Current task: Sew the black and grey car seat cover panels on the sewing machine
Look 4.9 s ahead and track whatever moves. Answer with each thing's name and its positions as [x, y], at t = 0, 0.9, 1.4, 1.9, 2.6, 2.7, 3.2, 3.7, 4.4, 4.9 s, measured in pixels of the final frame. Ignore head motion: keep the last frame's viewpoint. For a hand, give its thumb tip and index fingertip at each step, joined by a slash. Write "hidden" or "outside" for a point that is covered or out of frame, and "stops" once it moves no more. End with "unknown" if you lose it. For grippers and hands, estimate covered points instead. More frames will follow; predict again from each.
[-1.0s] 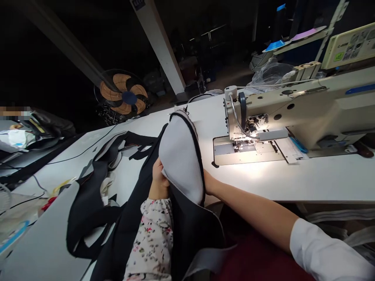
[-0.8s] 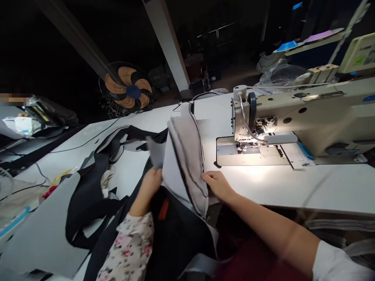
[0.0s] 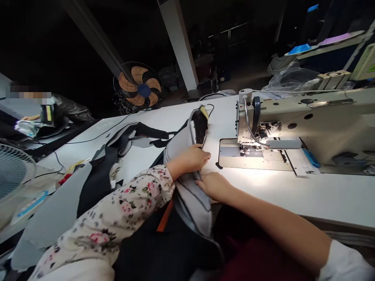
black and grey sewn cover with orange stripe: [179, 195] [195, 160] [203, 171] [200, 182] [200, 177] [201, 176] [196, 189] [201, 179] stops
white binding tape strip: hidden hidden [306, 198] [285, 229] [297, 223] [283, 217] [293, 213] [296, 210] [289, 209] [286, 206]
left hand: [208, 161]/[212, 162] [229, 180]/[232, 183] [246, 210]/[248, 211] [246, 192]/[239, 200] [232, 172]/[238, 175] [232, 174]/[238, 175] [223, 176]/[228, 178] [235, 177]/[235, 180] [235, 178]/[233, 182] [235, 179]/[230, 181]

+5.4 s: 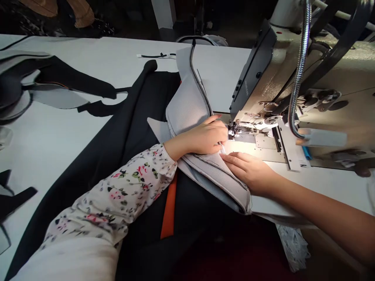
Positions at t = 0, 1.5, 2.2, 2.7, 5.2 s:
black and grey sewn cover with orange stripe: [173, 148] [174, 141] [171, 135] [172, 140] [175, 131]
white binding tape strip: [275, 219] [278, 224] [256, 209] [263, 208] [251, 191]
left hand: [221, 143]/[219, 148] [268, 186]/[249, 157] [222, 162]/[225, 151] [228, 147]/[221, 154] [225, 170]/[226, 175]
right hand: [236, 173]/[220, 164] [237, 147]/[229, 145] [233, 156]/[238, 146] [237, 153]/[245, 157] [218, 229]/[213, 222]

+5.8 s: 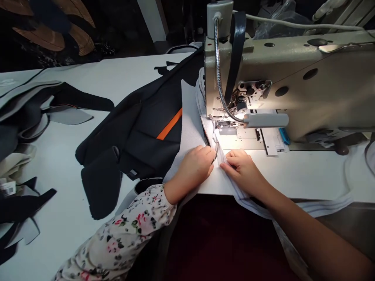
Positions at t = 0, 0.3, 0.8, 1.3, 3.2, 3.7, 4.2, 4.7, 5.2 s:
black and grey sewn cover with orange stripe: [155, 133] [156, 132] [156, 132] [159, 125] [153, 131] [153, 131] [146, 135] [152, 132] [152, 129]
white binding tape strip: [239, 194] [234, 196] [232, 189] [234, 178] [228, 215] [225, 159] [225, 159] [224, 157] [219, 161]
red and yellow handled scissors: hidden hidden hidden hidden hidden [239, 235] outside outside hidden
left hand: [209, 162]/[210, 163] [210, 160]/[212, 160] [211, 158]/[214, 162] [212, 144]/[215, 148] [211, 226]/[209, 233] [220, 247]/[214, 250] [201, 176]/[216, 157] [194, 167]/[203, 164] [205, 156]/[207, 154]
right hand: [222, 163]/[233, 172] [216, 165]/[225, 174] [228, 151]/[216, 147] [228, 145]/[215, 134] unknown

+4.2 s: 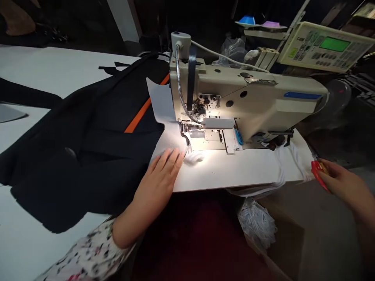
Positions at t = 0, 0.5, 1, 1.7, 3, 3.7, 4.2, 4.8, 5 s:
black and grey sewn cover with orange stripe: [108, 137] [115, 134] [116, 131] [118, 128] [124, 125] [126, 117] [123, 116] [118, 124] [119, 125]
white binding tape strip: [193, 155] [192, 156] [189, 161] [187, 157] [188, 158] [188, 145] [183, 152] [185, 152] [186, 154]
red and yellow handled scissors: [318, 169] [302, 157] hidden hidden hidden hidden hidden hidden hidden
left hand: [170, 175]/[184, 157] [163, 168]/[173, 165] [175, 157]/[177, 155] [175, 160]/[180, 159] [181, 155]/[182, 159] [185, 140]/[185, 143] [158, 160]/[168, 154] [171, 171]/[178, 167] [173, 171]/[180, 167]
right hand: [311, 169]/[315, 165] [199, 155]/[202, 158] [190, 157]/[194, 154] [188, 162]/[198, 170] [193, 146]/[183, 144] [190, 138]/[185, 136] [192, 167]/[189, 171] [188, 161]/[192, 166] [188, 164]/[192, 168]

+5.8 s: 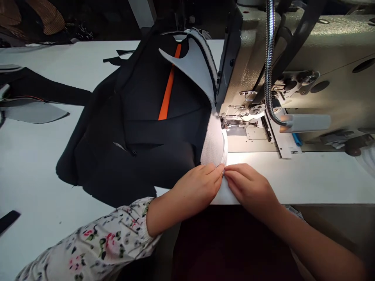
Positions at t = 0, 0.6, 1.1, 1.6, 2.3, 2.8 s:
black and grey sewn cover with orange stripe: [151, 122] [155, 110] [161, 101] [159, 101] [162, 90] [144, 89]
white binding tape strip: [225, 152] [225, 142] [223, 133] [223, 132] hidden hidden
left hand: [212, 181]/[222, 174] [213, 163]/[217, 167] [213, 147]/[217, 153] [217, 146]/[217, 153] [219, 141]/[220, 142] [208, 120]/[209, 121]
right hand: [232, 175]/[222, 175] [230, 147]/[221, 143] [226, 141]/[220, 143] [227, 144]/[222, 141] [227, 143]/[220, 137] [226, 152]/[238, 162]

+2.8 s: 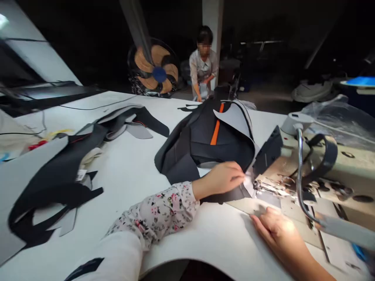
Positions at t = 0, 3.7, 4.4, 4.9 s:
black and grey sewn cover with orange stripe: [208, 146] [117, 139] [117, 139] [114, 138]
flat grey panel with black curved arms: [50, 168] outside [184, 228] [184, 226]
left hand: [243, 176]/[243, 177] [181, 244]/[193, 251] [150, 178]/[157, 174] [146, 156]/[148, 146]
right hand: [255, 216]/[267, 234] [256, 204]/[261, 202] [192, 239]/[193, 205] [203, 217]/[200, 194]

